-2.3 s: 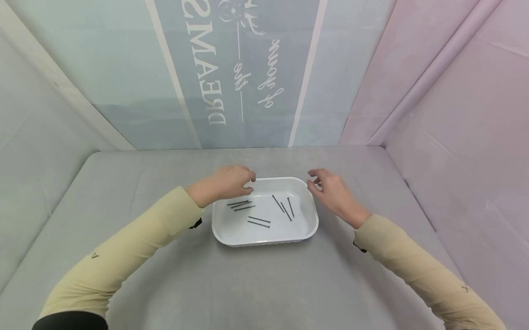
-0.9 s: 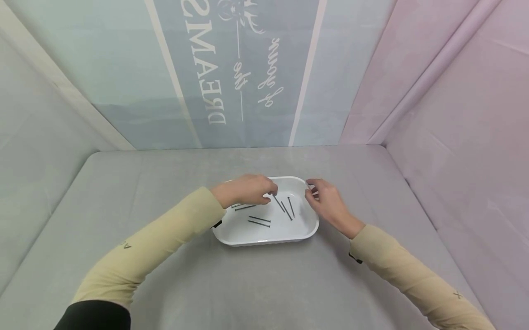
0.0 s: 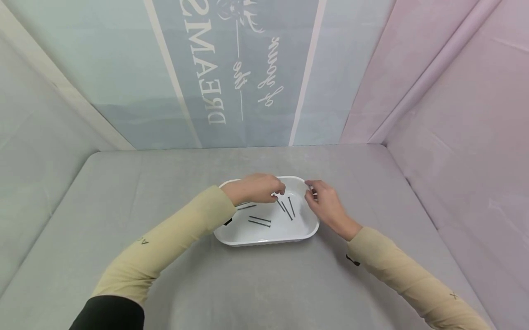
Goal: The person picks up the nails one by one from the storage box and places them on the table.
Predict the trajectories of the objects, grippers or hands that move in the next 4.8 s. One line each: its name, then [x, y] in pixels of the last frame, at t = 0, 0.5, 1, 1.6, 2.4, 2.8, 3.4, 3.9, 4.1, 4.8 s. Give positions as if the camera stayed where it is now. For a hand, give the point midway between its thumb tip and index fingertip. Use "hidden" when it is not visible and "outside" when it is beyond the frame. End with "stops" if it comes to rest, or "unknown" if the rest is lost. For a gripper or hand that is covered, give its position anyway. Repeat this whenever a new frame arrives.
left hand: [283, 198] [287, 199] [292, 198] [297, 203] [298, 208] [298, 208] [297, 208] [293, 204] stops

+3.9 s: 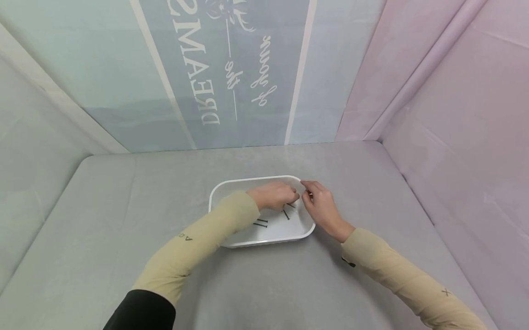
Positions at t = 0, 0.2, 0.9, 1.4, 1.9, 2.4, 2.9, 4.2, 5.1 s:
long dark metal nail: [290, 205] [290, 205] [288, 203] [285, 199] [282, 197] [278, 194] [274, 193] [250, 183] [230, 176]
left hand: [289, 203] [289, 202] [287, 201] [283, 197] [281, 195] [275, 193] [271, 192] [253, 184] [233, 178]

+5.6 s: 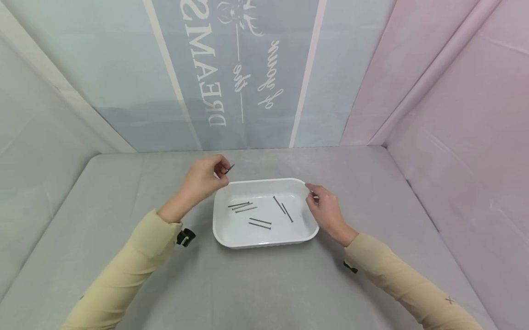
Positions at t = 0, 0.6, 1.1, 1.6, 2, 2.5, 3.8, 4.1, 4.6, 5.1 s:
long dark metal nail: [226, 171] [214, 169] [205, 173] [200, 182] [198, 187] [197, 193] [197, 200] stops
left hand: [228, 174] [216, 173] [207, 176] [202, 182] [199, 187] [199, 192] [197, 200] [196, 194] [200, 187] [205, 181]

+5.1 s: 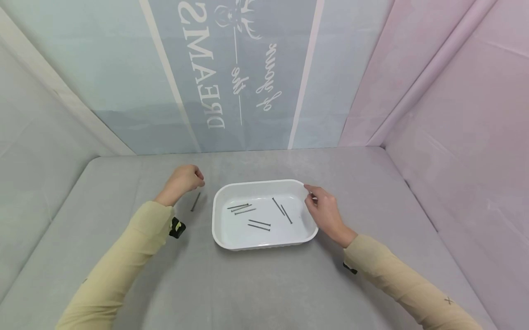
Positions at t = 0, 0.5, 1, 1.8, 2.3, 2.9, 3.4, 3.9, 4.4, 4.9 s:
left hand: [202, 183] [208, 180] [216, 178] [233, 177] [244, 177] [257, 179] [265, 180] [276, 183] [285, 190] [292, 202]

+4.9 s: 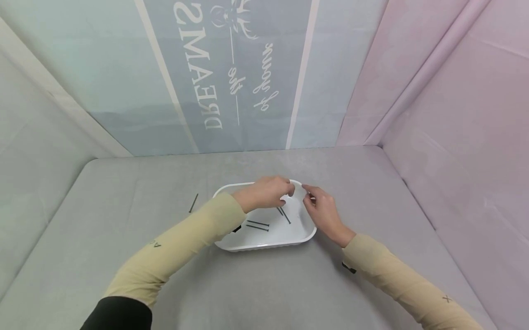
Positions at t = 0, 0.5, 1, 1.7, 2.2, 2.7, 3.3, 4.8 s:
left hand: [291, 201] [292, 210] [290, 214] [289, 216] [289, 217] [287, 214] [286, 215] [281, 216]

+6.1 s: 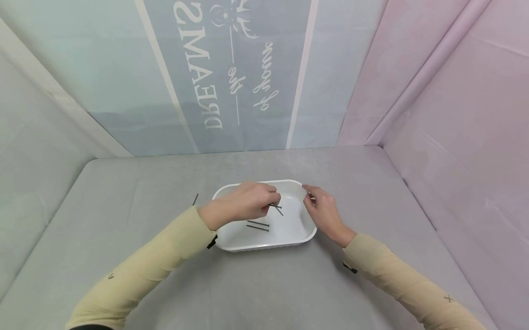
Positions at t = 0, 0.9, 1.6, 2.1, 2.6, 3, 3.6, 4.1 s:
long dark metal nail: [275, 206] [252, 196] [233, 190] [221, 188] [208, 187] [198, 189] [188, 198] [185, 204]
left hand: [269, 206] [253, 198] [235, 193] [222, 190] [209, 190] [199, 192] [189, 198] [185, 203]

